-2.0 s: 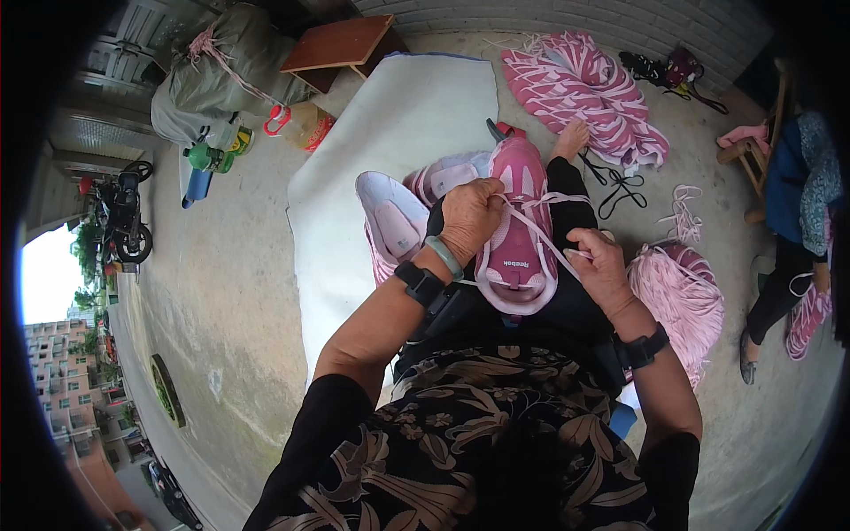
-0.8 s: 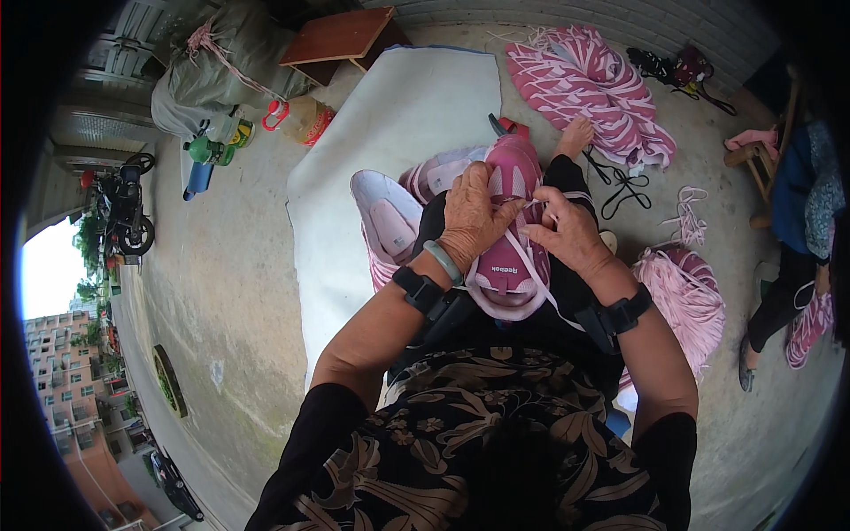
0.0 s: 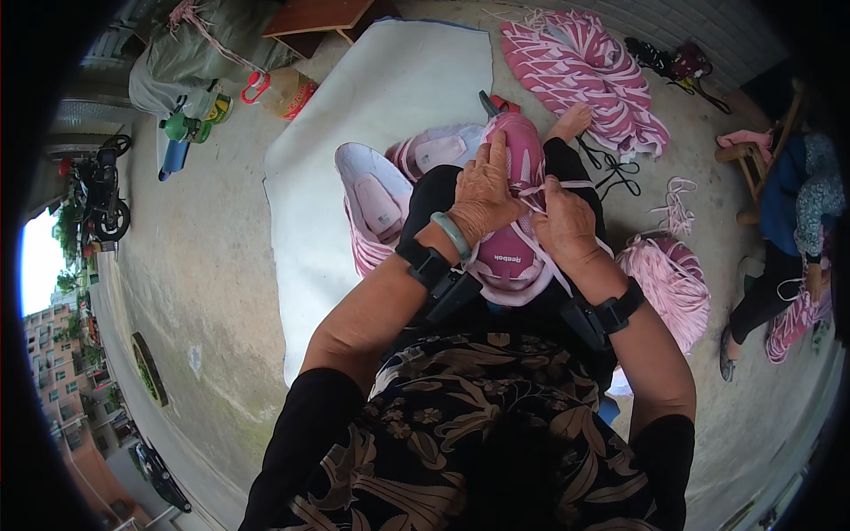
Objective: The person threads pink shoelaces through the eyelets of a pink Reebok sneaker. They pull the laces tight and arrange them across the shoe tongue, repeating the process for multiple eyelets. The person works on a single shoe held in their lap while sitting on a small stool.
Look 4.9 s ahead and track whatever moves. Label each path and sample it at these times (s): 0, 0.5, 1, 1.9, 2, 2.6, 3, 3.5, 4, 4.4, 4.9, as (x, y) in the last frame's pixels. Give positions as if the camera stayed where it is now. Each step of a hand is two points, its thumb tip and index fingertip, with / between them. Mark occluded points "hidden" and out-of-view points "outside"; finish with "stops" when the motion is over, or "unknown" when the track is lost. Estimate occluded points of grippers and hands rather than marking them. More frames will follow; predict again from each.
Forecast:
pink shoelace: (529, 202) (531, 203) (539, 202) (511, 195) (515, 194) (509, 194) (506, 194) (503, 206) (522, 199) (521, 195) (580, 229)
left hand: (523, 206)/(495, 130) (517, 200)/(505, 131) (521, 208)/(525, 199) (136, 280)/(139, 267) (128, 270)/(132, 253) (138, 279)/(144, 281) (152, 337)/(155, 341) (118, 369)/(126, 374) (508, 198)/(508, 182) (526, 208)/(525, 184) (570, 228)/(600, 139)
right hand: (544, 211)/(549, 184) (545, 210)/(538, 199) (543, 209)/(531, 203) (550, 194)/(557, 188) (556, 184)/(561, 186) (575, 165)/(577, 168) (565, 167)/(564, 162) (550, 182)/(557, 184) (545, 205)/(525, 197) (535, 205)/(517, 192) (632, 207)/(602, 193)

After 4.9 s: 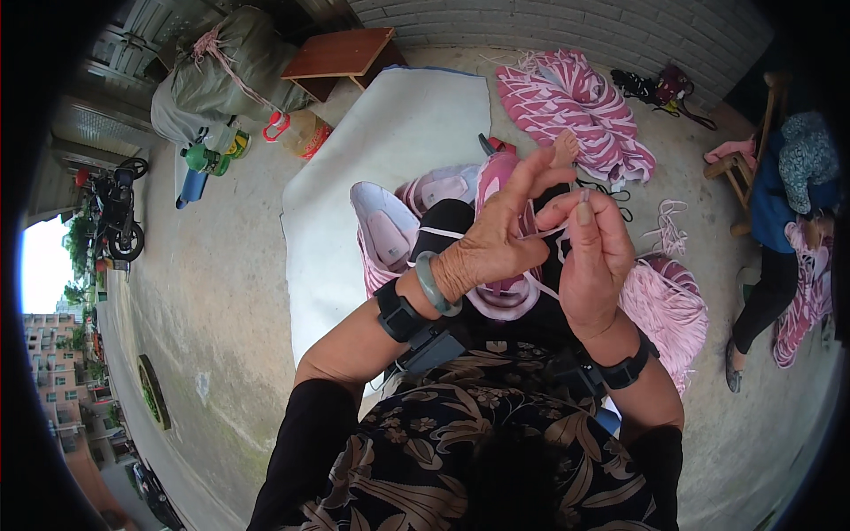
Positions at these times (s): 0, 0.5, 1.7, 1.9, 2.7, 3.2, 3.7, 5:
pink Reebok sneaker: (505, 236) (505, 236) (482, 230) (485, 231) (497, 236) (501, 243) stops
pink shoelace: (547, 234) (552, 327) (496, 236) (497, 237) (503, 242) (504, 248) (505, 258) (499, 248)
left hand: (543, 238)/(559, 161) (536, 351)/(538, 343) (550, 326)/(538, 322) (553, 321)/(541, 319) (532, 326)/(523, 328) (496, 296)/(489, 310) (489, 285)/(487, 305) (490, 294)/(485, 311)
right hand: (582, 206)/(558, 200) (809, 240)/(804, 230) (501, 216)/(507, 206) (492, 208)/(498, 200) (516, 226)/(530, 229) (509, 266)/(529, 251) stops

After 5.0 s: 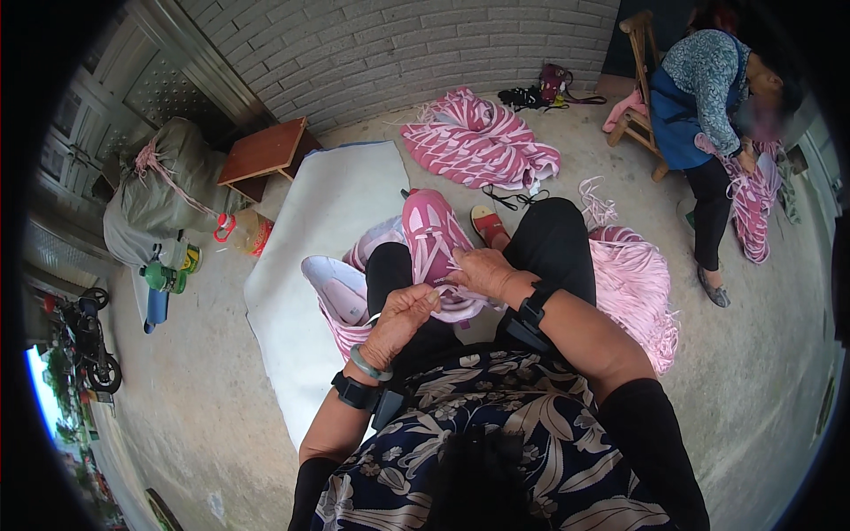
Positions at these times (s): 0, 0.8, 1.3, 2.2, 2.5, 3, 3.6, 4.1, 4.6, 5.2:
pink Reebok sneaker: (438, 254) (437, 247) (435, 249) (392, 228) (392, 228) (392, 228) (435, 246) stops
pink shoelace: (436, 262) (437, 253) (437, 255) (522, 187) (545, 182) (457, 251) (492, 250) (465, 255) (421, 258) (434, 243)
left hand: (436, 293)/(439, 312) (476, 303)/(471, 314) (466, 300)/(465, 319) (480, 199)/(486, 209) (520, 188)/(505, 204) (354, 271)/(356, 289) (453, 250)/(458, 234) (446, 250)/(443, 244) (283, 333)/(299, 336) (414, 267)/(416, 233)
right hand: (452, 278)/(464, 262) (455, 276)/(465, 259) (460, 279)/(466, 256) (524, 181)/(516, 184) (411, 253)/(402, 251) (570, 233)/(566, 231) (618, 239)/(614, 238) (525, 244)/(515, 226) (470, 258)/(472, 250) (534, 248)/(529, 235)

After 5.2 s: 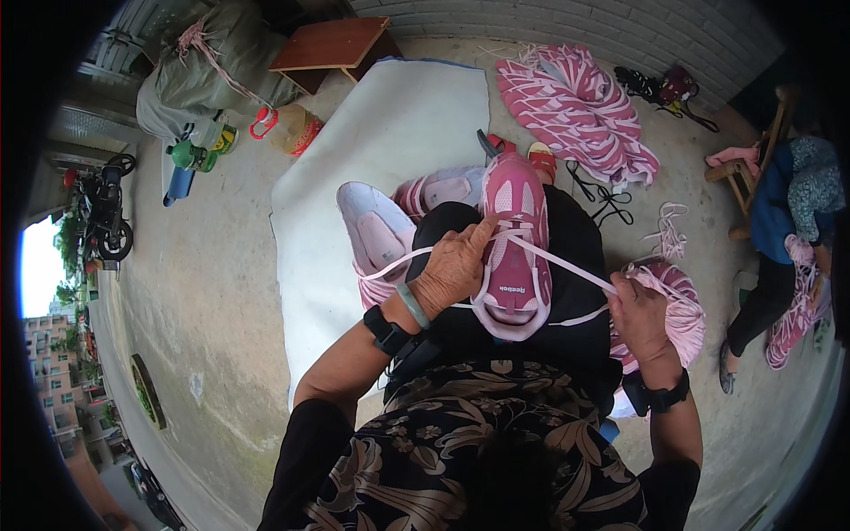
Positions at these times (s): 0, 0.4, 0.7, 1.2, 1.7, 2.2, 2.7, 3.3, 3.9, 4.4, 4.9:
left hand: (479, 255)/(497, 219) (398, 274)/(404, 264) (260, 293)/(261, 288) (259, 293)/(262, 314) (467, 265)/(471, 279) (337, 186)/(368, 173) (423, 239)/(447, 243) (472, 213)/(482, 232) (476, 232)/(485, 245) (463, 234)/(470, 254) (473, 238)/(472, 243)
right hand: (613, 292)/(616, 277) (694, 303)/(690, 294) (791, 319)/(792, 305) (688, 302)/(681, 318) (552, 285)/(545, 297) (567, 272)/(560, 278) (563, 275)/(558, 285) (541, 210)/(538, 215) (548, 240)/(547, 247) (547, 248)/(547, 254) (539, 247)/(549, 247)

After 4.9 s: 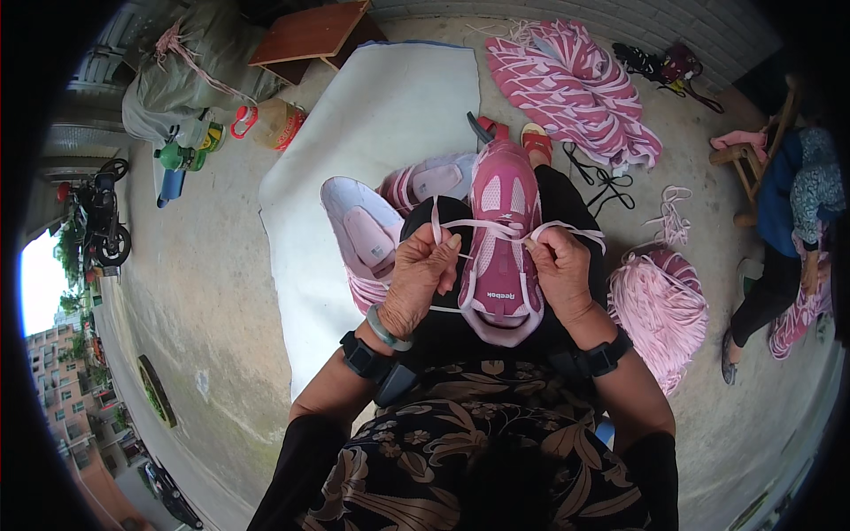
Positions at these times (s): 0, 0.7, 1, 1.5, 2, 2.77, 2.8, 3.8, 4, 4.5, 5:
left hand: (456, 240)/(456, 245) (479, 222)/(472, 214) (481, 220)/(473, 211) (482, 223)/(473, 213) (477, 220)/(470, 212) (478, 224)/(472, 217) (478, 223)/(473, 216) (479, 225)/(474, 216) (482, 222)/(478, 215) (501, 219)/(477, 212) (483, 255)/(482, 223)
right hand: (530, 244)/(541, 245) (532, 264)/(549, 249) (531, 266)/(551, 253) (534, 246)/(542, 253) (539, 218)/(531, 202) (547, 219)/(550, 214) (543, 226)/(547, 223) (531, 237)/(539, 233) (528, 234)/(540, 232) (544, 247)/(545, 231) (502, 248)/(503, 236)

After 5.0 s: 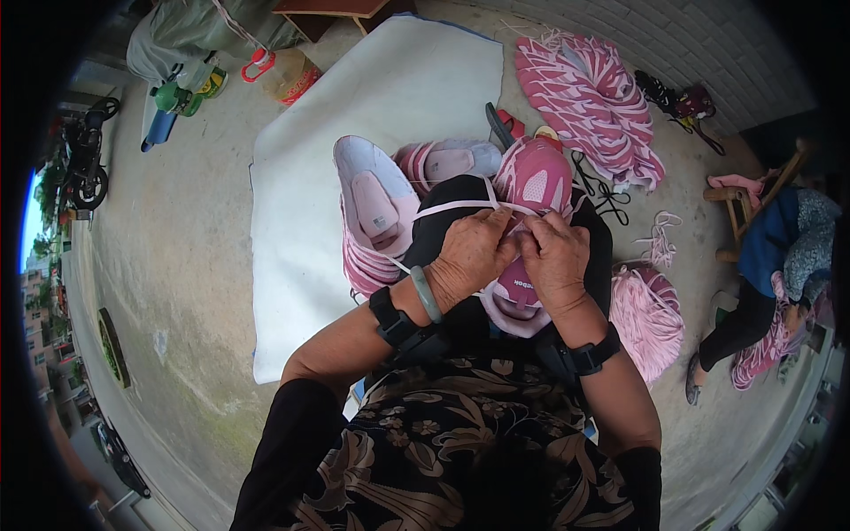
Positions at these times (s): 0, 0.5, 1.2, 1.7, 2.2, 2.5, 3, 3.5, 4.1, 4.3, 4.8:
pink shoelace: (519, 211) (526, 215) (539, 229) (543, 230) (541, 229) (546, 232) (536, 218) (532, 226) (549, 224) (553, 223) (536, 228)
left hand: (508, 241)/(512, 209) (518, 244)/(523, 217) (513, 216)/(512, 199) (526, 211)/(536, 198) (524, 211)/(537, 203) (532, 219)/(542, 212) (453, 144)/(459, 143) (508, 196)/(506, 194) (534, 233)/(542, 221) (540, 238)/(543, 225) (417, 254)/(418, 245)
right hand: (527, 237)/(531, 225) (543, 239)/(541, 235) (620, 322)/(632, 323) (562, 264)/(572, 250) (554, 254)/(562, 250) (554, 250)/(561, 244) (595, 277)/(600, 276) (657, 364)/(659, 363) (543, 251)/(549, 223) (560, 254)/(547, 227) (576, 246)/(580, 223)

